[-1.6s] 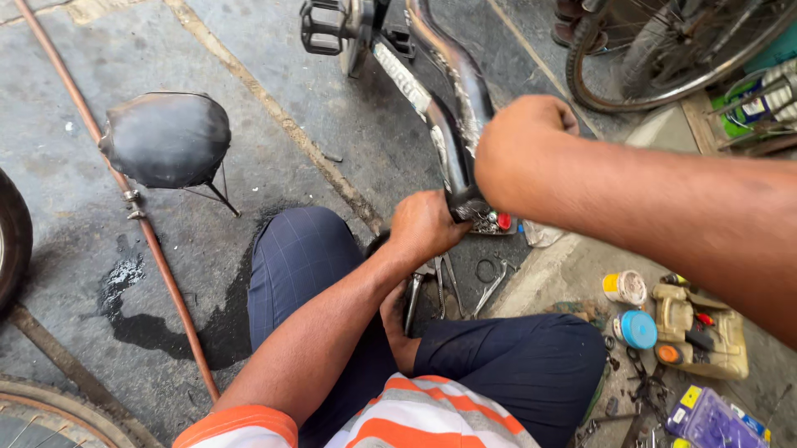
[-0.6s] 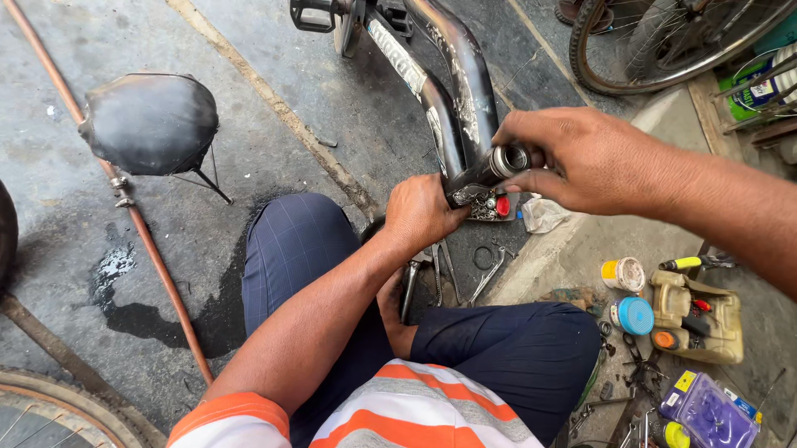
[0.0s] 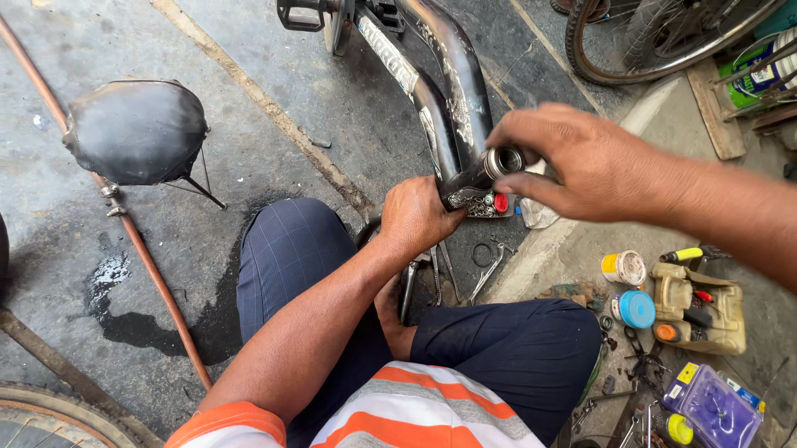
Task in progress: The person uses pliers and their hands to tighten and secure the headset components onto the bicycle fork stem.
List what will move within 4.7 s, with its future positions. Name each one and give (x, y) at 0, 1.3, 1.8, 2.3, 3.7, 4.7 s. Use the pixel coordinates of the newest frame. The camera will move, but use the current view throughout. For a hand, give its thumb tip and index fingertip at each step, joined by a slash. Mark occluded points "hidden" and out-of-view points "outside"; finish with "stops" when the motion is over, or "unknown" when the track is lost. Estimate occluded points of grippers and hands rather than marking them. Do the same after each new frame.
right hand: (500, 190)/(498, 147) (516, 198)/(489, 157) (488, 192)/(503, 157) (499, 205)/(511, 155) (490, 187)/(507, 157) (494, 201)/(492, 161)

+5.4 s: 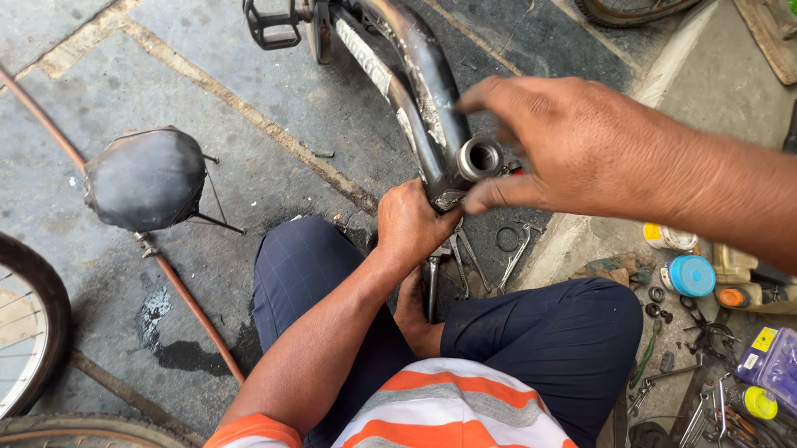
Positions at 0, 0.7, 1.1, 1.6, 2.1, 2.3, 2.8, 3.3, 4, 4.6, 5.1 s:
right hand: (481, 203)/(463, 128) (485, 202)/(453, 158) (494, 193)/(482, 151) (496, 202)/(465, 151) (486, 204)/(457, 150) (486, 196)/(488, 145) (489, 197)/(483, 152) (482, 204)/(464, 151) (483, 220)/(461, 141) (481, 216)/(456, 146) (482, 208)/(447, 159)

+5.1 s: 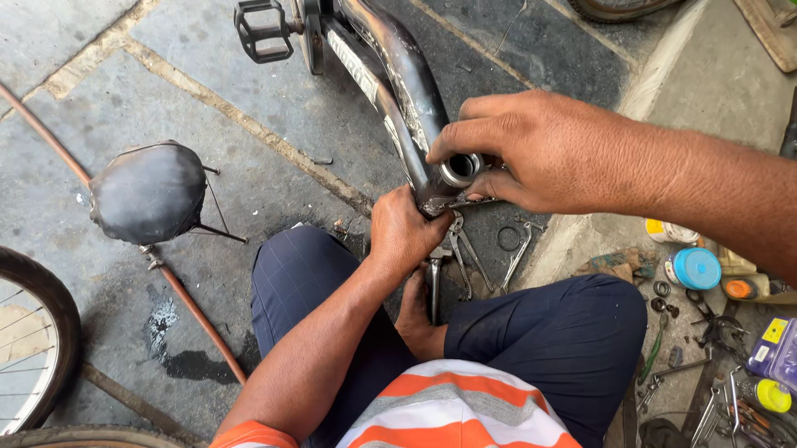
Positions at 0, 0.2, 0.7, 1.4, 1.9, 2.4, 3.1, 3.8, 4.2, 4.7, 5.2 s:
right hand: (468, 208)/(430, 161) (469, 211)/(426, 158) (484, 216)/(427, 136) (466, 219)/(438, 145) (469, 209)/(456, 155) (464, 203)/(465, 152) (465, 219)/(441, 129) (467, 199)/(494, 151) (464, 198)/(491, 147) (460, 213)/(448, 135) (465, 215)/(442, 153)

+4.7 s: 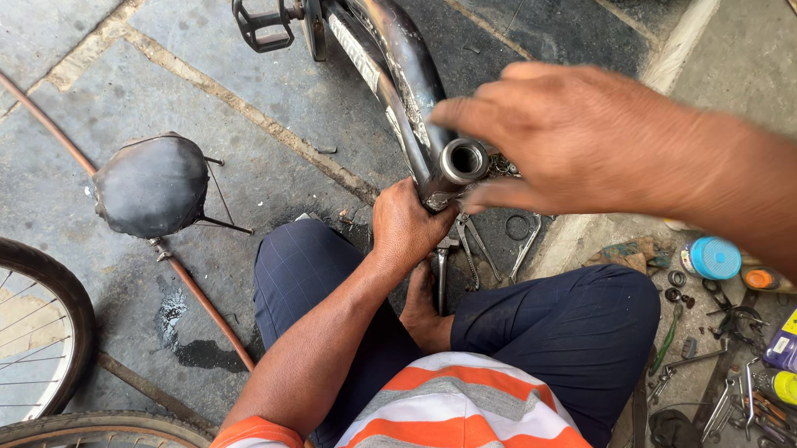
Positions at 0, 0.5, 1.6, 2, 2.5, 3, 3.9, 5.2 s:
right hand: (459, 209)/(447, 126) (465, 211)/(441, 145) (455, 203)/(465, 121) (451, 205)/(464, 136) (460, 208)/(433, 138) (458, 217)/(435, 131) (436, 190)/(434, 124) (457, 187)/(487, 146)

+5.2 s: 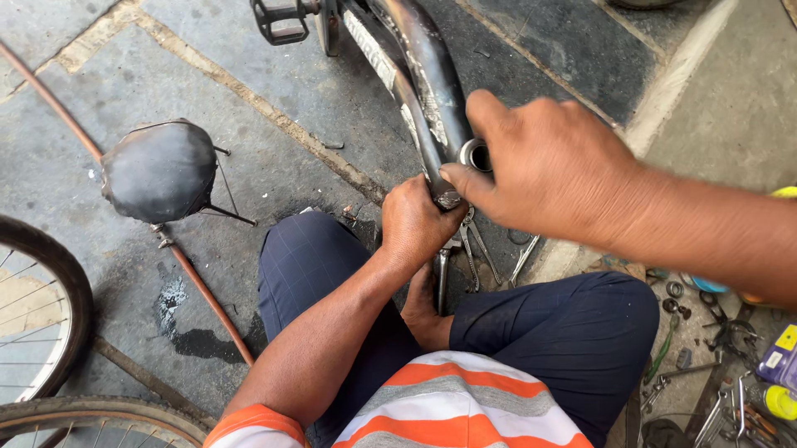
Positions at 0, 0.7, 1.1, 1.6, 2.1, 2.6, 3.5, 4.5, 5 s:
right hand: (468, 183)/(498, 144) (451, 202)/(453, 119) (464, 198)/(465, 132) (451, 180)/(487, 138) (452, 176)/(485, 137) (465, 201)/(461, 144) (451, 137)/(473, 116) (504, 159)/(503, 130) (508, 172)/(507, 153)

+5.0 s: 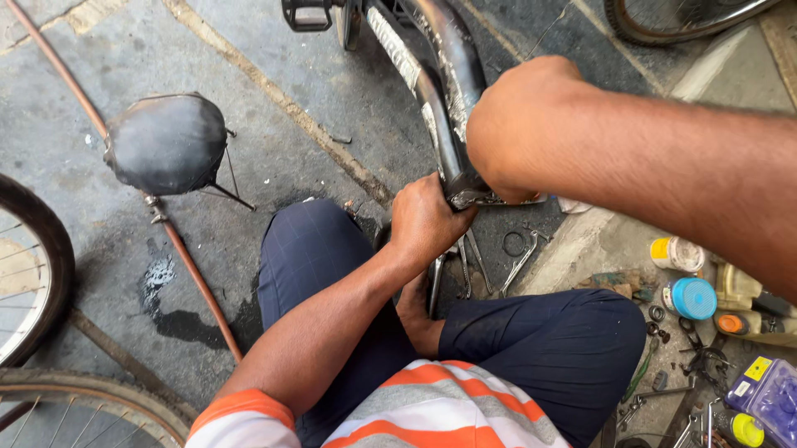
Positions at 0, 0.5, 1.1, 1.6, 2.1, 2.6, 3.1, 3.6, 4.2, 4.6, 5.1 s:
silver threaded headset ring: hidden hidden hidden hidden (500, 163) (507, 167) (511, 147) (540, 63) (493, 127) (496, 132) (498, 122)
black bicycle frame: (433, 65) (437, 59) (443, 57) (443, 64) (441, 67) (448, 77) (463, 84) (474, 65) (460, 63) (468, 58) (474, 60)
black bicycle fork: (430, 219) (432, 216) (432, 214) (433, 218) (432, 217) (442, 222) (436, 208) (451, 175) (441, 191) stops
left hand: (475, 203)/(454, 191) (476, 204)/(454, 194) (481, 202)/(455, 190) (483, 203)/(456, 191) (477, 205)/(454, 188) (467, 242)/(446, 196) (455, 225)/(437, 201) (477, 193)/(466, 159) (460, 205)/(446, 185) (456, 209)/(442, 192) (455, 203)/(439, 185)
right hand: (532, 179)/(532, 161) (539, 177)/(537, 152) (537, 143)/(544, 126) (498, 134)/(515, 106) (542, 180)/(536, 147) (450, 202)/(517, 103) (454, 151)/(497, 91) (479, 78)/(498, 52) (439, 135)/(480, 71) (458, 126)/(466, 127) (461, 142)/(463, 99)

